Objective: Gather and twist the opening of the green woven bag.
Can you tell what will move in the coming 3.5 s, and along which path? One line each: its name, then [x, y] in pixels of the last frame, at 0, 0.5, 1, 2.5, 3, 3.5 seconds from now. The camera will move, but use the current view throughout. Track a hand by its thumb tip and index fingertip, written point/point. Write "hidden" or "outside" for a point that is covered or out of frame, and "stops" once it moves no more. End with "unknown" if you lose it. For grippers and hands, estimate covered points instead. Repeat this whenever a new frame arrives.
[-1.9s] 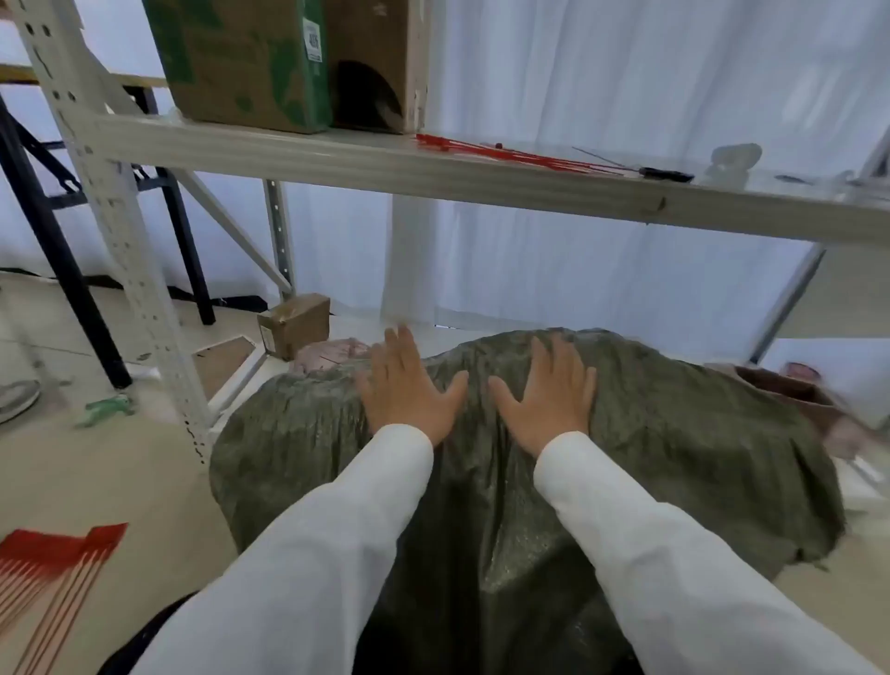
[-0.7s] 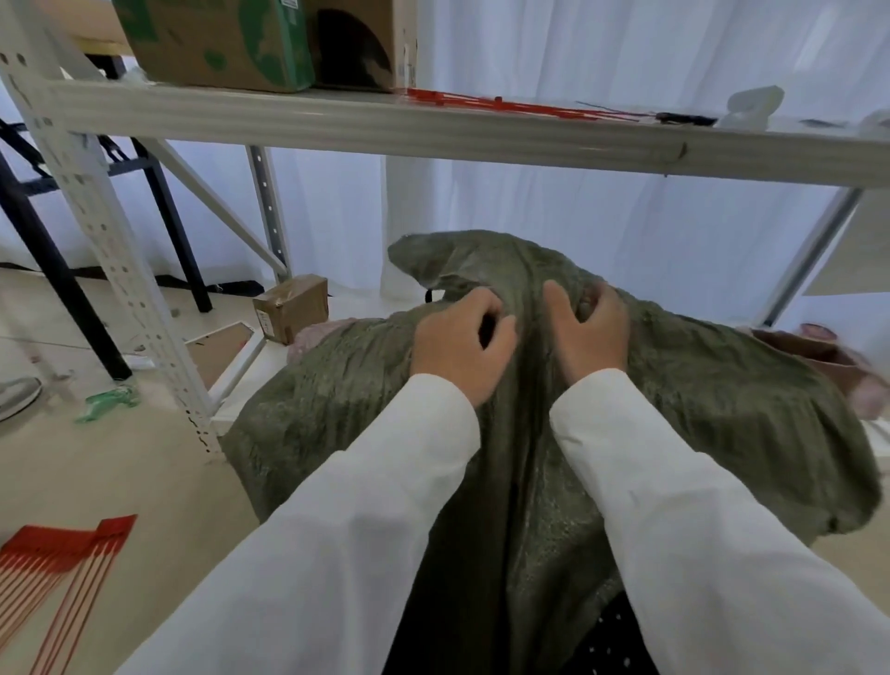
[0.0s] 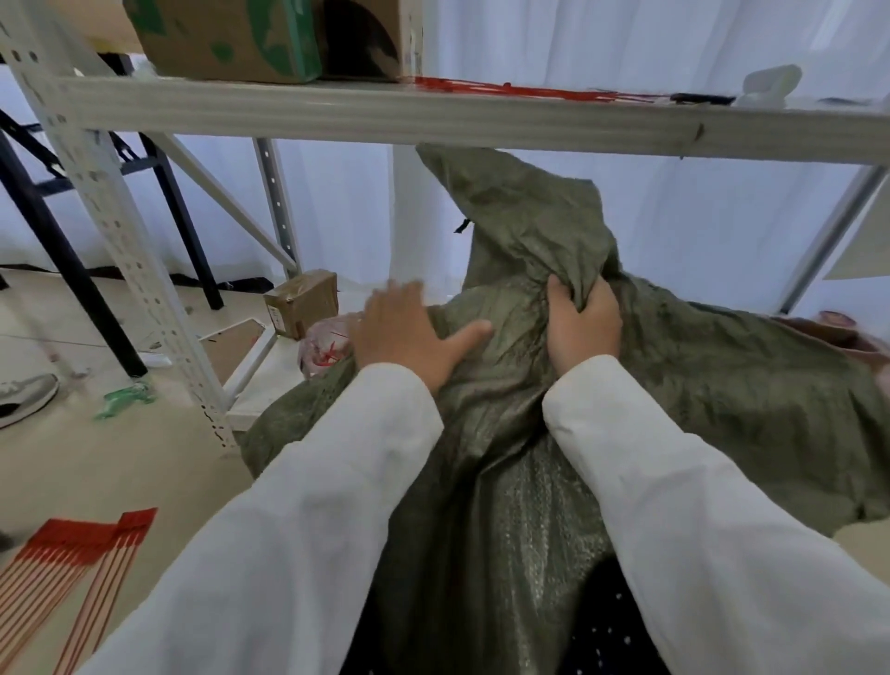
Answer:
green woven bag: [508, 425] [507, 422] [515, 422] [489, 413] [489, 415] [481, 432]
left hand: [494, 322]/[424, 282] [492, 267]/[495, 287] [520, 282]/[513, 289] [445, 279]/[477, 293] [501, 260]/[516, 279] [431, 273]/[441, 281]
right hand: [558, 271]/[563, 263] [493, 286]/[529, 269] [549, 260]/[531, 250] [461, 317]/[471, 326] [509, 271]/[503, 267] [449, 307]/[435, 306]

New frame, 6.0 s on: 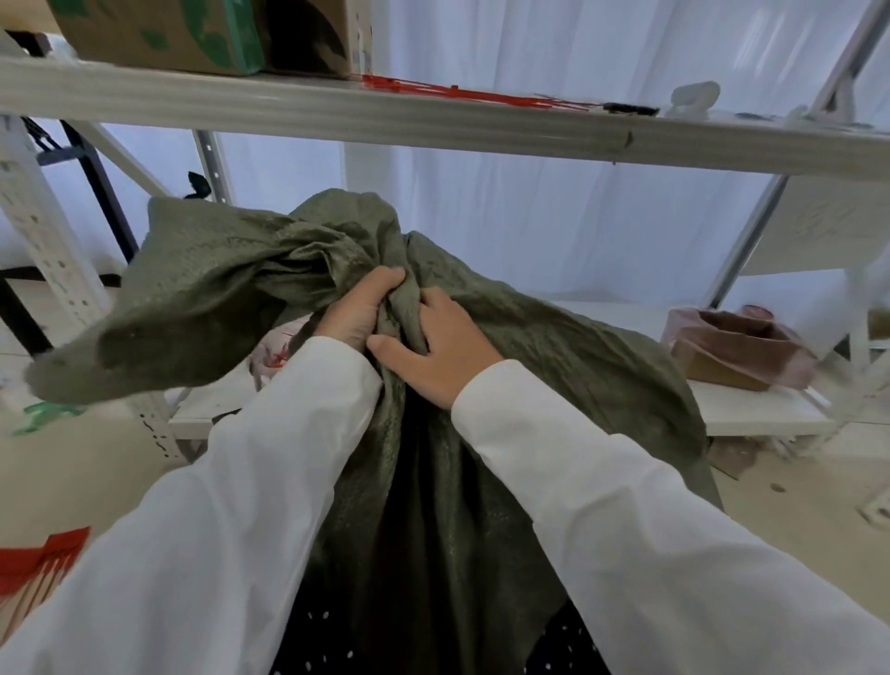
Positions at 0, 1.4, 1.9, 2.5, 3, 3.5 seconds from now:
green woven bag: [424, 425] [441, 391] [422, 396] [441, 391] [456, 384] [436, 411]
left hand: [416, 263]/[423, 285] [437, 271]/[470, 270] unknown
right hand: [367, 330]/[380, 314] [453, 271]/[440, 260] [379, 285]/[368, 295] [403, 316]/[437, 264] [421, 267]/[424, 257] [380, 348]/[377, 316]

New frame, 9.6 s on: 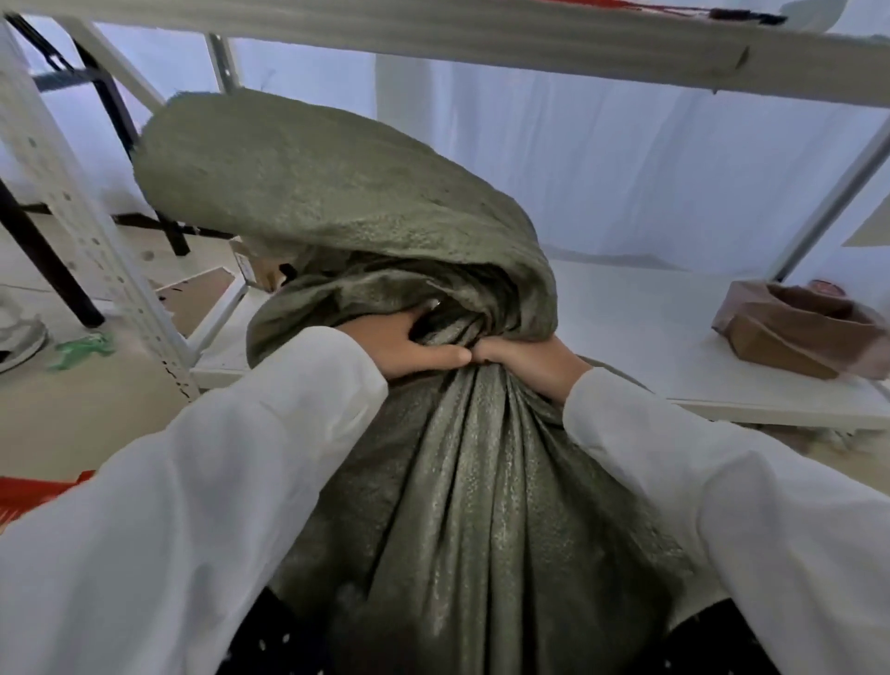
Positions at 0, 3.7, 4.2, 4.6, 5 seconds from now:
green woven bag: [473, 404] [487, 449] [488, 441] stops
left hand: [482, 351]/[457, 304] [556, 333]/[523, 299] [590, 343]/[535, 292] [574, 340]/[548, 307] [533, 384]/[518, 337]
right hand: [456, 352]/[449, 329] [476, 407]/[474, 349] unknown

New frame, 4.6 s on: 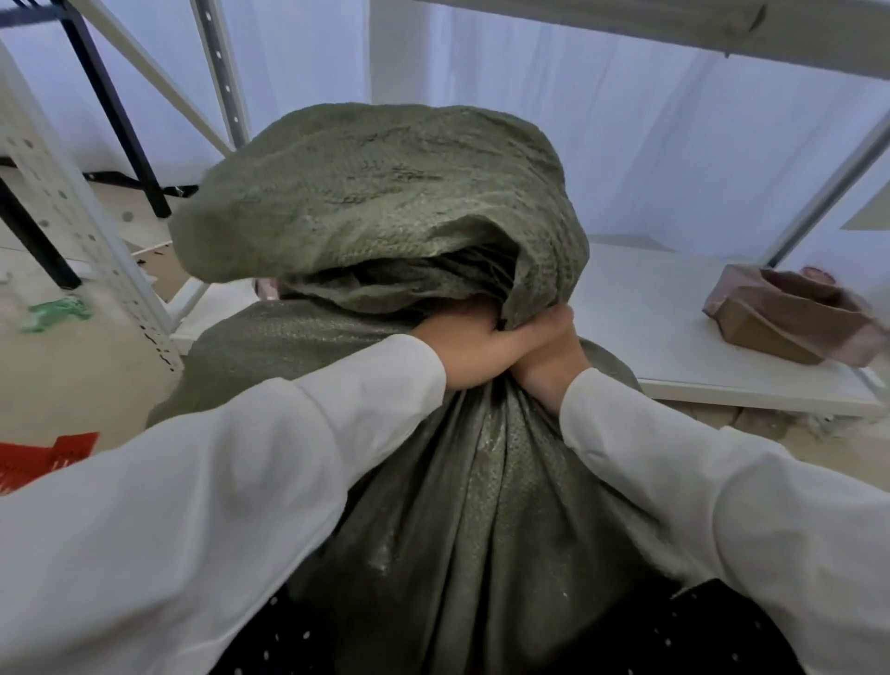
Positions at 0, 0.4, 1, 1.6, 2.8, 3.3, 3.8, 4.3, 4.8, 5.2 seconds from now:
green woven bag: [473, 411] [472, 408] [466, 389] [467, 397] [458, 420] [453, 402] [461, 408] [452, 429] [443, 409] [466, 404]
left hand: [564, 312]/[538, 278] [519, 357]/[506, 309] [435, 306]/[474, 234] [435, 306]/[511, 256] [430, 329]/[429, 314] [421, 335]/[468, 261] [465, 313]/[485, 288] [423, 319]/[428, 288] [404, 338]/[447, 265] [412, 335]/[451, 273]

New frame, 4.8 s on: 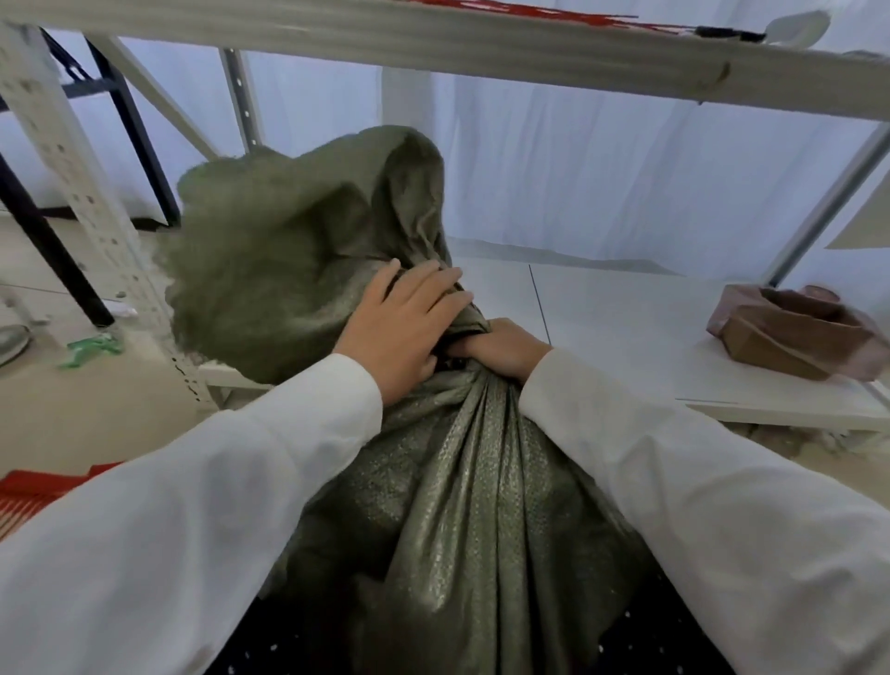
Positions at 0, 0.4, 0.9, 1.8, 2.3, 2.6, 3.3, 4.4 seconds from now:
green woven bag: [459, 425] [481, 420] [474, 442] [471, 417] [490, 417] [483, 411] [484, 431] [465, 413]
left hand: [422, 359]/[459, 293] [428, 357]/[462, 300] [443, 328]/[443, 325] [428, 340]/[470, 299] [455, 352]/[510, 288] [450, 320]/[492, 258] [443, 316]/[486, 283] [414, 310]/[457, 239]
right hand: [430, 356]/[442, 353] [449, 377]/[452, 365] [429, 373]/[443, 325] [452, 323]/[455, 319] [478, 354]/[461, 344] [480, 332]/[465, 318] [461, 356]/[455, 360] [455, 320]/[447, 307]

